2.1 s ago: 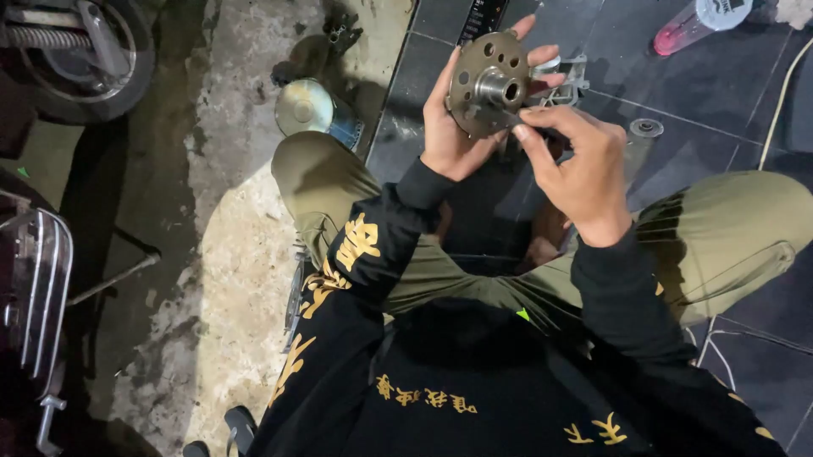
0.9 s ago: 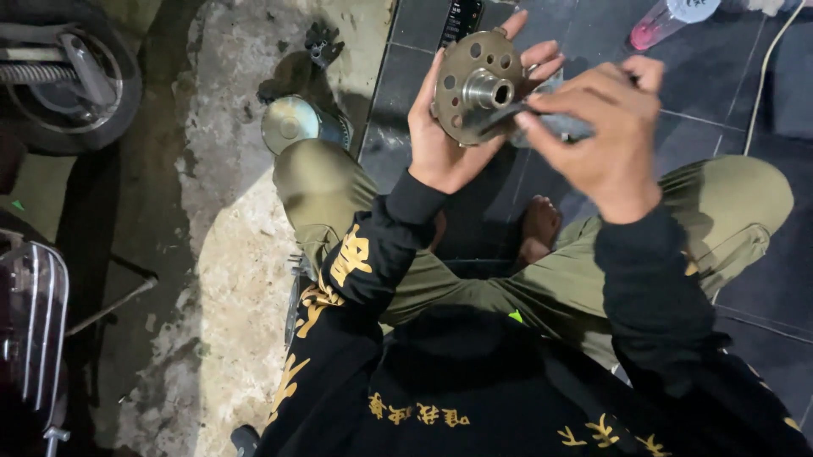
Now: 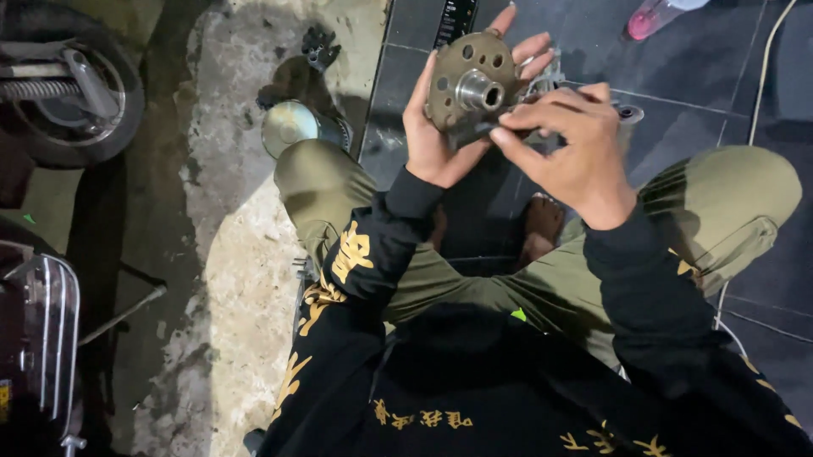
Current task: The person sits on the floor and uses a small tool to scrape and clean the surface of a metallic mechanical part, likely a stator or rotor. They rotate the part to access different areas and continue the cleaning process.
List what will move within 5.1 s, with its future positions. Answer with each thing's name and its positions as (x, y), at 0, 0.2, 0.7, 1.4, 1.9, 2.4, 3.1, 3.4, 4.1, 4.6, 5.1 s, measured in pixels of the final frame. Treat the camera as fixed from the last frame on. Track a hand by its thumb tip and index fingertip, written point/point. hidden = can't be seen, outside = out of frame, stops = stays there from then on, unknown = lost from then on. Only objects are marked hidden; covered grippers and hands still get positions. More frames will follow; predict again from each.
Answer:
round metal flywheel rotor with holes: (470, 86) (467, 87) (464, 87) (482, 105) (492, 109) (500, 124) (503, 148) (505, 143) stops
small black-handled scraping tool: (493, 124) (508, 109) (520, 101) (546, 98) (535, 91) (535, 103) (543, 113) (535, 118) (537, 118) (519, 124) (528, 116)
left hand: (436, 61)/(508, 20) (434, 59)/(501, 21) (429, 63)/(496, 27) (456, 94)/(519, 39) (464, 79)/(517, 63) (487, 81)/(554, 79) (513, 106)/(554, 130) (508, 100)/(555, 133) (506, 94)/(552, 126) (499, 94)/(548, 98) (504, 90)/(551, 135)
right hand: (495, 128)/(505, 124) (518, 112)/(529, 109) (530, 98)/(541, 99) (539, 97)/(546, 93) (544, 89)/(555, 90) (533, 108)/(546, 104) (549, 116)/(561, 111) (545, 124)/(556, 114) (534, 129)/(543, 119) (520, 127)/(529, 122) (528, 123)/(539, 120)

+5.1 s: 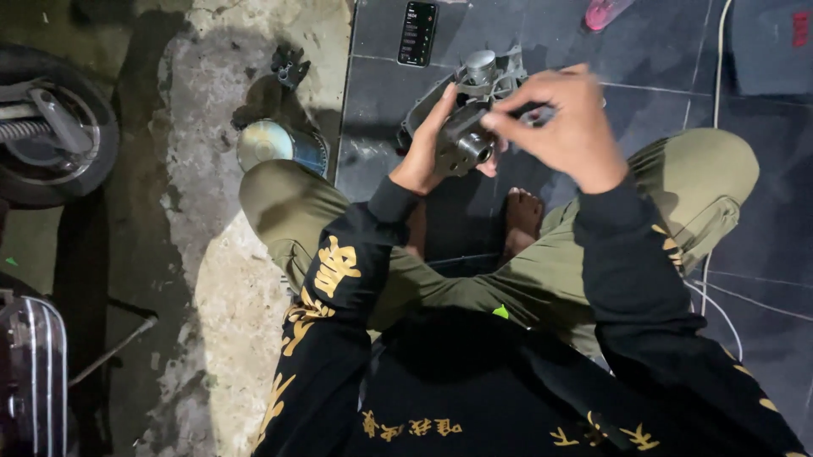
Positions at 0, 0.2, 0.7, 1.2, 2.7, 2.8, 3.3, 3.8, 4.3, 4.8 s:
small black-handled scraping tool: (485, 113) (501, 99) (495, 100) (504, 97) (484, 109) (481, 113) (473, 116) (489, 111) stops
left hand: (455, 90)/(508, 130) (453, 90)/(513, 111) (452, 89)/(503, 122) (445, 82)/(505, 116) (444, 83)/(498, 100) (443, 84)/(497, 104) (440, 87)/(494, 101) (452, 88)/(493, 107) (450, 88)/(497, 118) (458, 91)/(490, 111)
right hand: (485, 120)/(496, 116) (498, 103)/(508, 97) (491, 109)/(498, 101) (492, 99)/(500, 97) (480, 117)/(485, 110) (481, 118)/(485, 112) (474, 121)/(477, 112) (485, 117)/(491, 108) (491, 109)/(491, 104) (486, 113)/(489, 113)

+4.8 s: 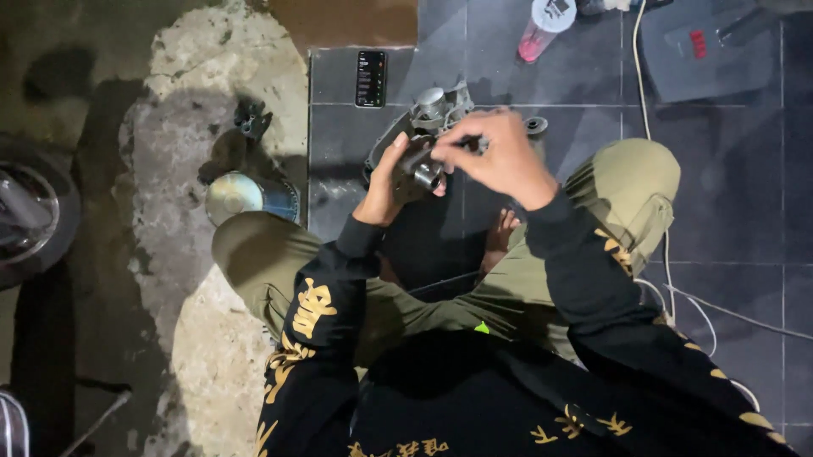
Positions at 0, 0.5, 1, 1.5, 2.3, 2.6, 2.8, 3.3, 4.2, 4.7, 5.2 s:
round metal flywheel rotor with holes: (418, 169) (413, 172) (410, 173) (410, 167) (400, 161) (394, 155) (393, 151) (389, 145) (384, 142) (388, 142) (379, 147)
small black-handled scraping tool: (442, 146) (431, 152) (432, 149) (441, 142) (431, 146) (437, 137) (432, 138) (437, 137) (433, 151) (433, 156) (415, 173)
left hand: (409, 130)/(442, 144) (395, 132)/(447, 156) (383, 132)/(444, 160) (384, 133)/(441, 130) (364, 133)/(411, 123) (347, 131)/(403, 116) (341, 130)/(402, 113) (328, 134)/(405, 104) (325, 128)/(400, 101) (332, 133)/(402, 101) (326, 137)/(392, 109)
right hand: (436, 147)/(438, 147) (426, 153)/(431, 150) (431, 151)/(436, 146) (435, 142)/(437, 141) (429, 144)/(433, 141) (437, 134)/(438, 130) (435, 135)/(437, 126) (441, 135)/(444, 131) (432, 150)/(437, 143) (429, 151)/(434, 148) (413, 171)/(415, 166)

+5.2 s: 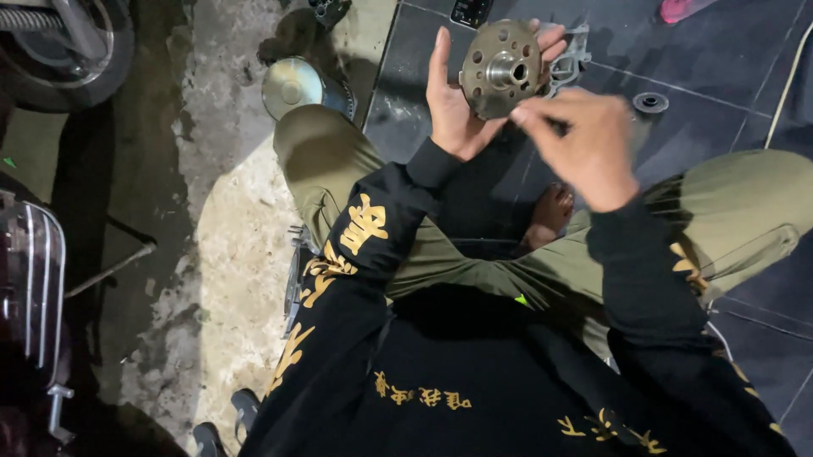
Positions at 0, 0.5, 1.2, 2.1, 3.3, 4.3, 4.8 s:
round metal flywheel rotor with holes: (500, 69) (502, 71) (515, 83) (502, 74) stops
small black-handled scraping tool: (520, 113) (518, 115) (581, 72) (559, 97) (528, 111) (536, 110) (509, 125)
left hand: (444, 39)/(535, 25) (447, 38)/(538, 26) (464, 49)/(525, 39) (448, 41)/(538, 29) (442, 39)/(535, 29) (440, 41)/(533, 33) (445, 43)/(540, 33)
right hand: (519, 111)/(521, 105) (517, 116)/(522, 106) (586, 68)/(584, 66) (562, 94)/(562, 95) (528, 112)/(534, 104) (537, 113)/(538, 102) (511, 127)/(515, 119)

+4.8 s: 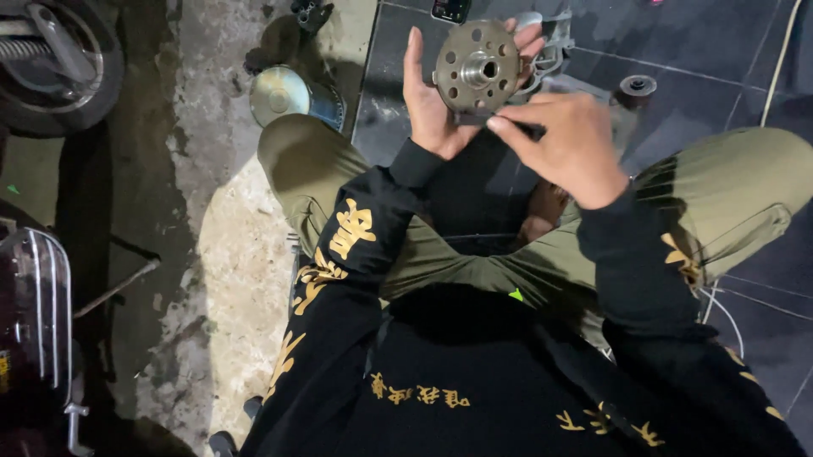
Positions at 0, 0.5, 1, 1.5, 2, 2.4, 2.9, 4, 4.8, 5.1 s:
small black-handled scraping tool: (493, 119) (538, 90) (512, 103) (517, 103) (522, 92) (514, 99) (527, 93) (514, 101) (522, 92) (513, 95)
left hand: (417, 41)/(512, 25) (418, 38)/(512, 25) (416, 29)/(515, 22) (410, 22)/(510, 14) (411, 25)/(510, 16) (415, 27)/(513, 20) (423, 30)/(518, 22) (430, 36)/(519, 25) (423, 25)/(514, 11) (430, 36)/(516, 21)
right hand: (494, 121)/(499, 112) (536, 91)/(542, 82) (511, 107)/(508, 98) (511, 106)/(508, 108) (530, 90)/(524, 89) (513, 103)/(515, 101) (529, 88)/(534, 93) (506, 102)/(514, 116) (521, 89)/(530, 109) (521, 95)/(528, 115)

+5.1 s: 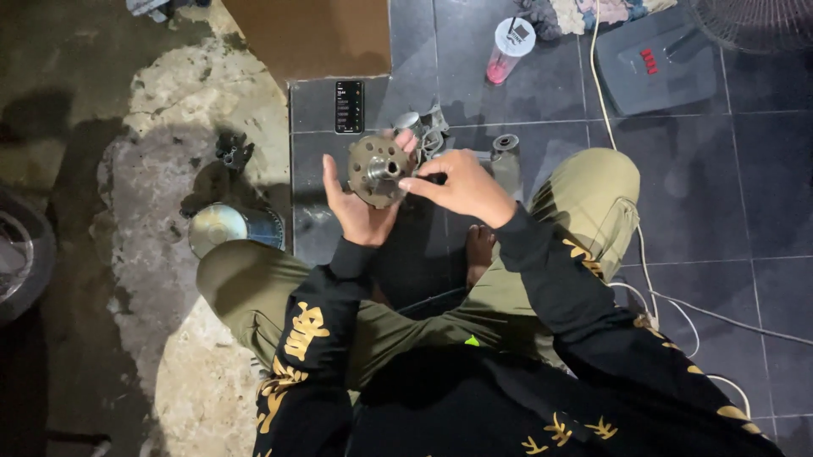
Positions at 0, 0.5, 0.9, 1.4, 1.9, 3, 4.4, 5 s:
small black-handled scraping tool: (404, 182) (407, 184) (403, 182) (400, 188) (394, 187) (391, 183) (383, 184) (381, 184)
right hand: (409, 180)/(421, 192) (409, 185)/(427, 197) (402, 181)/(425, 201) (399, 184)/(423, 201) (388, 186)/(414, 201) (388, 184)/(416, 196) (383, 184)/(409, 196) (384, 183)/(400, 192)

